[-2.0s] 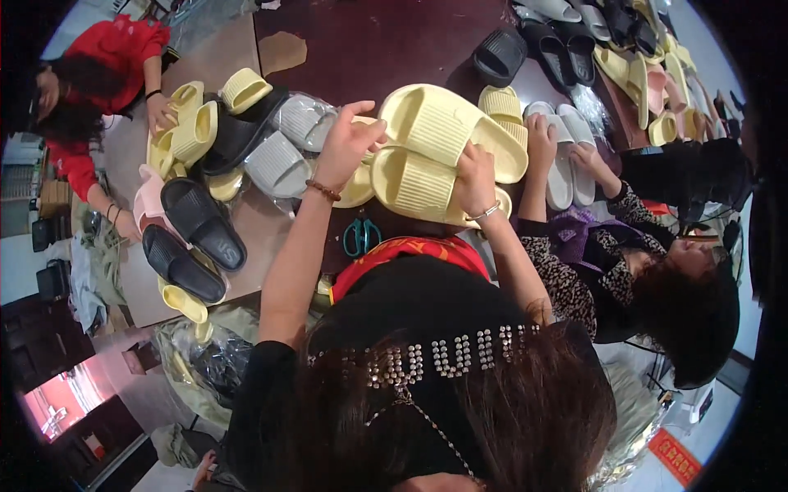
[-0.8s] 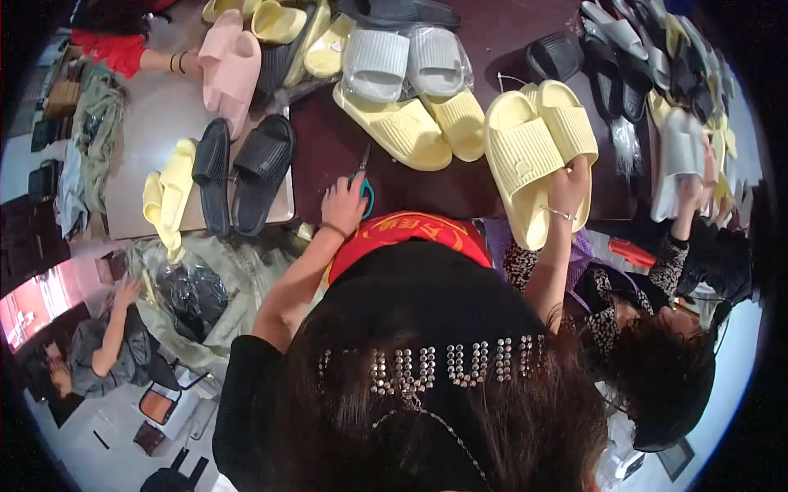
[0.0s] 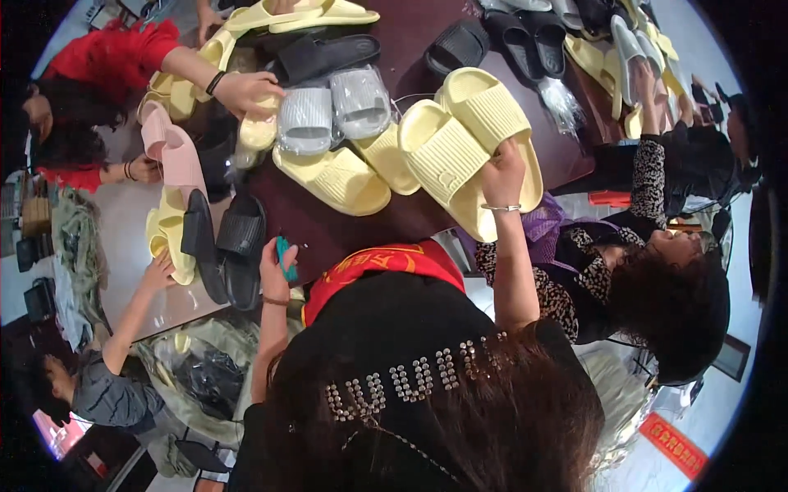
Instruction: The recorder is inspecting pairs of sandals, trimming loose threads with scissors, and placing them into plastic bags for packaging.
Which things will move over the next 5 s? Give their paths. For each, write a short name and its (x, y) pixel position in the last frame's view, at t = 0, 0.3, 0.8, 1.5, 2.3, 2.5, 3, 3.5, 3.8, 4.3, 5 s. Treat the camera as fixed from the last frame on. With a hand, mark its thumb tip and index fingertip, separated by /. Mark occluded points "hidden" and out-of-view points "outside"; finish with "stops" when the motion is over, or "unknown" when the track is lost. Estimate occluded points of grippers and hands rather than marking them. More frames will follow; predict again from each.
pair of yellow sandals: (470, 145) (407, 170) (456, 137) (525, 109) (499, 89) (499, 89) (499, 89) (499, 89) (499, 89) hidden hidden
teal-handled scissors: (286, 255) (299, 223) (300, 239) (306, 254) (295, 243) (259, 239) (290, 201) (327, 174) (330, 162) (330, 159) (284, 178)
yellow sandal: (335, 178) (335, 178) (335, 178) (335, 178) (310, 164) (297, 128) (360, 149) (377, 142) (381, 143) (377, 141) (385, 116)
yellow sandal: (388, 157) (388, 157) (388, 157) (388, 157) (363, 157) (306, 190) (296, 126) stops
left hand: (291, 248)/(283, 235) (309, 223)/(302, 200) (310, 232)/(300, 218) (315, 251)/(302, 240) (305, 238)/(289, 227) (271, 231)/(255, 221) (312, 196)/(303, 179) (341, 181)/(344, 176) (342, 173)/(344, 165) (346, 168)/(347, 154) (290, 174)/(285, 175)
right hand: (483, 150)/(488, 136) (429, 158)/(430, 144) (486, 124)/(475, 112) (527, 101)/(531, 103) (329, 187)/(322, 162) (306, 154)/(308, 148) (350, 136)/(348, 146) (359, 142)/(361, 147) (362, 150)/(366, 151) (360, 157)/(364, 155) (427, 110)/(412, 109)

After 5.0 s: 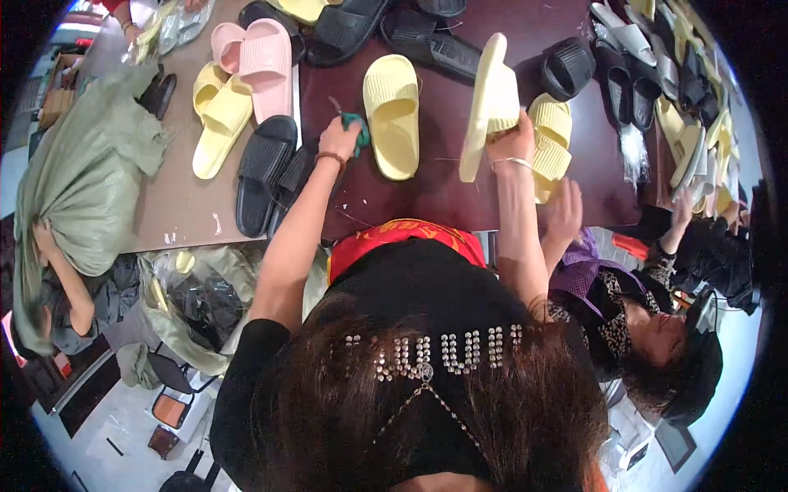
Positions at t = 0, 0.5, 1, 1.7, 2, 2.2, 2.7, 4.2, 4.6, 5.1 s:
teal-handled scissors: (351, 127) (350, 121) (350, 121) (357, 122) (351, 116) (341, 120) (376, 159) (372, 181) stops
yellow sandal: (489, 107) (485, 115) (493, 122) (458, 110) (462, 118) (465, 125) (548, 143) (536, 123) (573, 141) (527, 139)
yellow sandal: (392, 116) (391, 118) (393, 116) (403, 114) (417, 132) (428, 167) (504, 141) (516, 161) (531, 132) (478, 136)
black sandal: hidden hidden hidden outside outside outside outside (426, 21) (415, 47) (415, 47)
black sandal: (433, 47) (433, 47) (433, 47) (433, 47) (433, 47) (433, 47) (433, 47) (433, 47) (411, 98) (417, 98)
left hand: (355, 123)/(347, 122) (421, 105)/(416, 99) (386, 166)/(381, 174) (368, 139)/(365, 132) (363, 134)/(356, 124) (362, 137)/(355, 129) (378, 179)/(378, 167) (390, 20)/outside (356, 128)/(374, 114) (457, 107)/(453, 93)
right hand: (518, 112)/(505, 105) (517, 125)/(502, 109) (516, 124)/(506, 109) (430, 104)/(447, 115) (453, 127)/(451, 128) (462, 148)/(461, 148) (529, 140)/(534, 148) (535, 147)/(536, 137) (555, 151)/(563, 148) (506, 155)/(516, 143)

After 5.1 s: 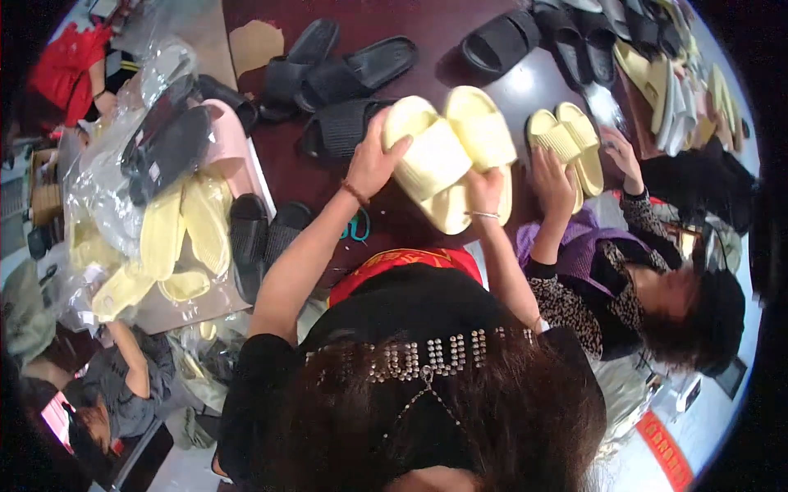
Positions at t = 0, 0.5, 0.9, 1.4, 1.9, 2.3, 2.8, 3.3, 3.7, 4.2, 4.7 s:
yellow sandal: (484, 141) (463, 153) (462, 142) (491, 109) (497, 124) (487, 132) (496, 135) stops
yellow sandal: (427, 162) (357, 168) (399, 196) (465, 180) (490, 174) (488, 191) (499, 188) stops
black sandal: (357, 74) (357, 74) (357, 74) (357, 74) (357, 74) (358, 160) (331, 107) (395, 131) (351, 122) (372, 116) (365, 117)
black sandal: (345, 128) (345, 128) (345, 128) (345, 128) (374, 133) (344, 117) (350, 146) (412, 167) (398, 167) (406, 164) (389, 172)
left hand: (400, 138)/(394, 123) (305, 170)/(304, 149) (354, 236)/(359, 217) (398, 199)/(398, 183) (339, 130)/(319, 125) (294, 151)/(297, 139) (285, 131)/(286, 118) (342, 149)/(335, 141) (306, 145)/(295, 129) (334, 164)/(329, 141) (328, 153)/(333, 152)
right hand: (466, 165)/(475, 147) (478, 182)/(495, 167) (444, 191)/(455, 176) (476, 180)/(485, 158) (507, 178)/(516, 150) (474, 121)/(472, 102) (356, 154)/(375, 139) (408, 177)/(430, 171) (417, 182)/(431, 170) (428, 178)/(441, 165) (399, 182)/(412, 170)

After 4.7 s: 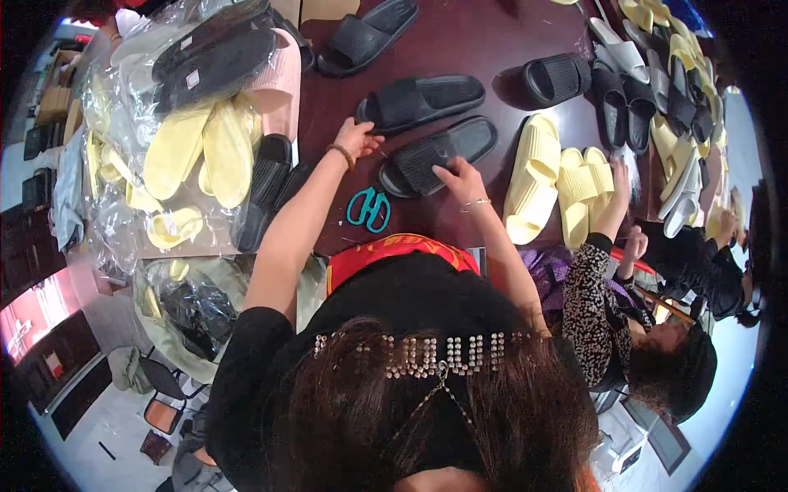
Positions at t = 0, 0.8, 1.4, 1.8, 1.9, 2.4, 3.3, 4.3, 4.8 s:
teal-handled scissors: (371, 205) (368, 216) (335, 231) (347, 215) (347, 215) (358, 208) (355, 144) (356, 131) (356, 131)
black sandal: (419, 103) (408, 101) (429, 87) (458, 111) (463, 112) (468, 151) (466, 156) (460, 163) (460, 142)
black sandal: (437, 156) (423, 159) (461, 98) (506, 128) (503, 132) (415, 161) (417, 169) (410, 165) (420, 176)
left hand: (373, 124)/(377, 125) (368, 227)/(363, 197) (353, 235)/(343, 207) (362, 215)/(353, 187) (362, 214)/(354, 185) (368, 201)/(370, 176) (364, 132)/(366, 123) (360, 174)/(359, 154) (339, 250)/(346, 244)
right hand: (438, 171)/(451, 165) (427, 122)/(414, 107) (455, 93)/(452, 82) (490, 130)/(487, 119) (495, 130)/(492, 119) (450, 167)/(454, 164) (451, 172)/(455, 166) (388, 216)/(389, 206) (442, 167)/(454, 162)

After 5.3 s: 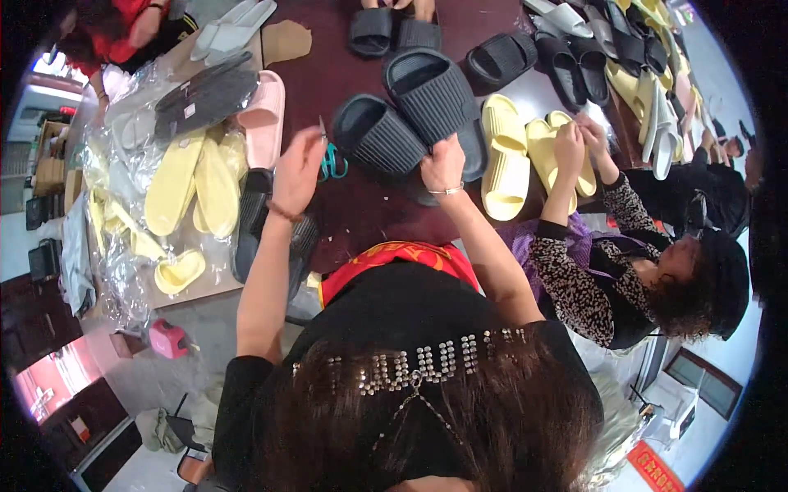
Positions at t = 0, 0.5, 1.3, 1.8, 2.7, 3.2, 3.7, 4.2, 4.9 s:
black sandal: (435, 105) (401, 132) (420, 115) (423, 117) (418, 120) (418, 112) (418, 97) (516, 72) (531, 83)
black sandal: (382, 141) (353, 181) (385, 171) (379, 169) (328, 206) (384, 162) (404, 142) (541, 96) (545, 114)
left hand: (327, 153)/(323, 146) (335, 117)/(338, 115) (360, 125)/(363, 108) (342, 119)/(341, 103) (273, 192)/(278, 178) (352, 193)/(343, 172) (390, 162)/(382, 146) (334, 213)/(333, 203) (227, 228)/(212, 211)
right hand: (424, 153)/(434, 151) (401, 176)/(405, 173) (417, 152)/(423, 130) (423, 159)/(425, 135) (415, 164)/(426, 143) (416, 170)/(437, 144) (431, 162)/(441, 148) (509, 110)/(494, 106) (413, 117)/(410, 107)

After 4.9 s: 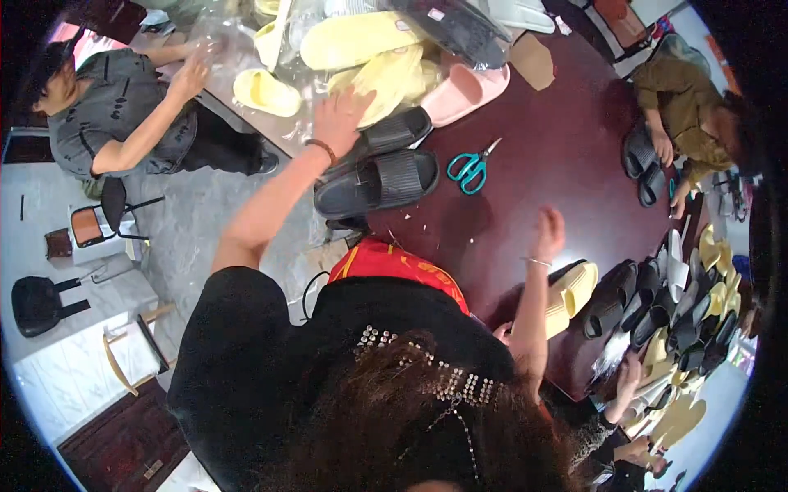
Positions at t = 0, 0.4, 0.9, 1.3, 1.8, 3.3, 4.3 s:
teal-handled scissors: (472, 169) (472, 169) (472, 169) (472, 169) (472, 169) (459, 142) (441, 197)
black sandal: (379, 139) (379, 139) (364, 138) (355, 155) (501, 203) (485, 199) (479, 202)
black sandal: (376, 183) (374, 184) (361, 193) (412, 190) (516, 252) (526, 233) (524, 242)
left hand: (359, 120)/(366, 96) (322, 90)/(326, 73) (332, 157)/(327, 128) (315, 165)/(323, 149) (468, 223)/(462, 215) (477, 155)/(476, 136) (453, 208)/(466, 194)
right hand: (543, 215)/(549, 207) (417, 180)/(433, 167) (390, 147)/(415, 132) (428, 161)/(442, 140) (542, 224)/(552, 218) (487, 237)/(504, 232) (486, 234)/(500, 233)

